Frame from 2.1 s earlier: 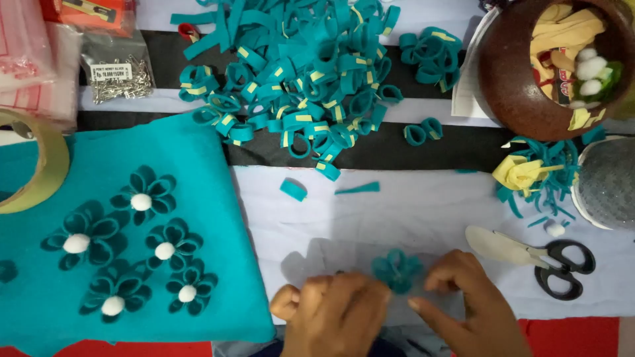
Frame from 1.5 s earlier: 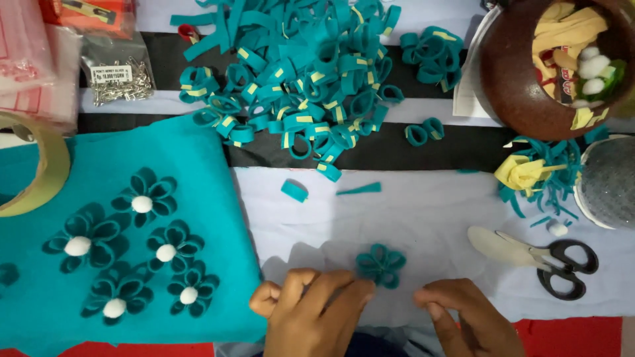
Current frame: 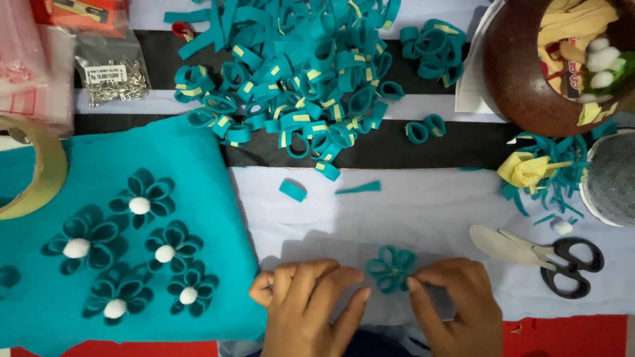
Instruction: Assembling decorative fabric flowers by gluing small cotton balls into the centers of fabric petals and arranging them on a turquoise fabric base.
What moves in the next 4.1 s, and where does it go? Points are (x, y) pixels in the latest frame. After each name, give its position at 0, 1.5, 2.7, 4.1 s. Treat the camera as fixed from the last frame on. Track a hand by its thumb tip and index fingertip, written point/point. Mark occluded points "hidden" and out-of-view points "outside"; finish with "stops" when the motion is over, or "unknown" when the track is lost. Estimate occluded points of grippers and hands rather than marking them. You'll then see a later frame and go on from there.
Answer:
teal fabric flower: (391, 269) (381, 255) stops
left hand: (368, 286)/(357, 276) (367, 272)/(361, 241) (368, 282)/(352, 249) (345, 276)/(334, 246)
right hand: (408, 281)/(414, 279) (410, 279)/(407, 270) (423, 274)/(419, 250) (417, 324)/(403, 306)

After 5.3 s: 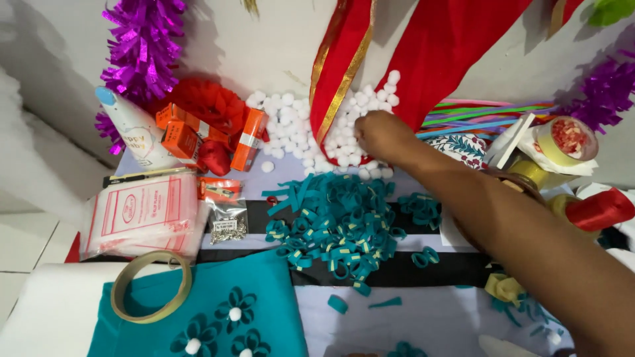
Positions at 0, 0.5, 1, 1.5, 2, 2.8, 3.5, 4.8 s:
white cotton ball: hidden (381, 265) outside outside outside outside (420, 336) outside
small white glue bottle: (501, 348) (501, 348) (501, 348) (501, 348) outside outside outside outside
right hand: (364, 136)/(365, 141) (380, 261)/(381, 263) outside (481, 355)/(515, 333) outside outside outside/(509, 353) outside

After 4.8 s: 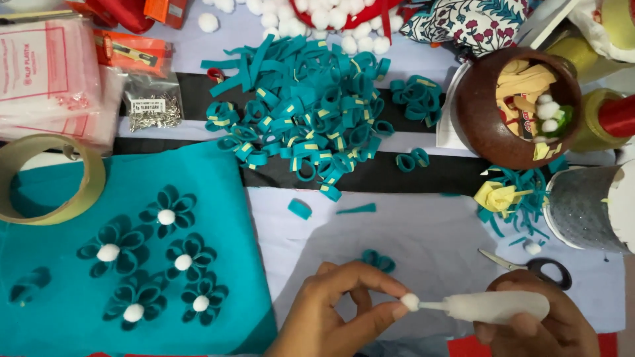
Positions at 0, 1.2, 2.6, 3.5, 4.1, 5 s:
white cotton ball: (410, 301) (408, 302) (407, 312) (406, 313) (409, 316) (387, 277)
small white glue bottle: (491, 306) (496, 314) (498, 325) (496, 334) (488, 334) (508, 269)
left hand: (408, 305)/(407, 295) (405, 304)/(405, 296) (403, 310)/(403, 304) (402, 311)/(399, 305) (402, 314)/(403, 308) (381, 276)/(384, 276)
right hand: (515, 307)/(501, 287) (514, 317)/(506, 289) (517, 336)/(507, 298) (490, 353)/(487, 315) (479, 352)/(485, 329) (518, 271)/(499, 261)

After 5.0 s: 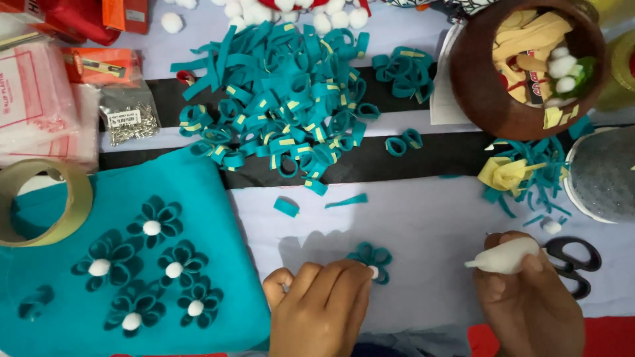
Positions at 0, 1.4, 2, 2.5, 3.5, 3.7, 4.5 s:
teal fabric flower: (371, 262) (371, 262) (371, 262) (370, 268) (397, 295) (401, 299) (396, 283)
white cotton ball: (372, 272) (372, 273) (372, 273) (371, 275) (397, 314) (401, 319) (395, 299)
small white glue bottle: (506, 257) (508, 254) (492, 242) stops
left hand: (364, 271)/(366, 271) (364, 291)/(350, 255) (353, 277)/(348, 264) (345, 276)/(353, 264) (347, 300)/(361, 312) (344, 318)/(368, 330) (362, 295)/(364, 286)
right hand: (526, 255)/(505, 245) (502, 265)/(525, 246) (479, 245)/(508, 235) (473, 272)/(523, 254) (412, 321)/(427, 257) (411, 323)/(417, 264) (421, 292)/(420, 267)

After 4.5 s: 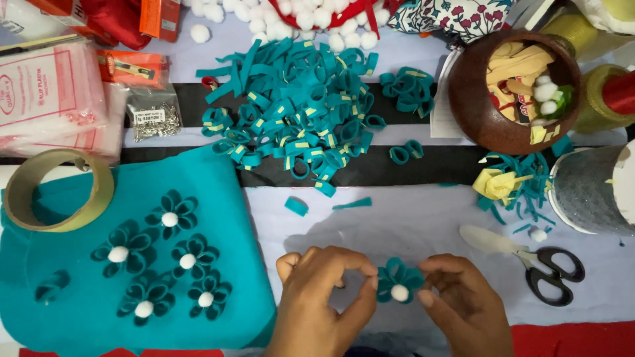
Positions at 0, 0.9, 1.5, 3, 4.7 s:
teal fabric flower: (399, 281) (398, 290) (282, 255) (215, 216) (212, 219)
white cotton ball: (400, 293) (406, 303) (286, 264) (213, 222) (207, 225)
left hand: (371, 286)/(374, 277) (374, 301)/(376, 282) (198, 335)/(194, 326) outside/(56, 348) (312, 339)/(319, 321)
right hand: (422, 289)/(421, 266) (424, 276)/(416, 267) (294, 231)/(292, 223) (221, 205)/(225, 205) unknown

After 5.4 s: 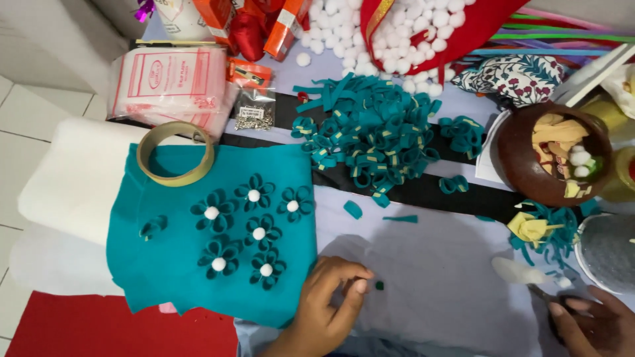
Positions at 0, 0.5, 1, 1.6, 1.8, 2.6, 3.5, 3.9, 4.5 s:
small white glue bottle: (517, 271) (517, 271) (529, 258) (533, 250) stops
black-handled scissors: (558, 305) (559, 296) (589, 310) (589, 310) (559, 296) (558, 302) stops
left hand: (363, 280)/(370, 275) (363, 275)/(368, 272) (363, 270)/(367, 270) (360, 272)/(365, 270) (358, 270)/(363, 268) (382, 275)/(390, 252) (373, 270)/(389, 245) stops
right hand: (552, 306)/(587, 286) (543, 294)/(572, 275) (513, 267)/(524, 284) (513, 262)/(528, 271) (549, 296)/(574, 289) (385, 289)/(384, 282) (407, 294)/(406, 281) (387, 285)/(384, 282) (388, 288)/(386, 291)

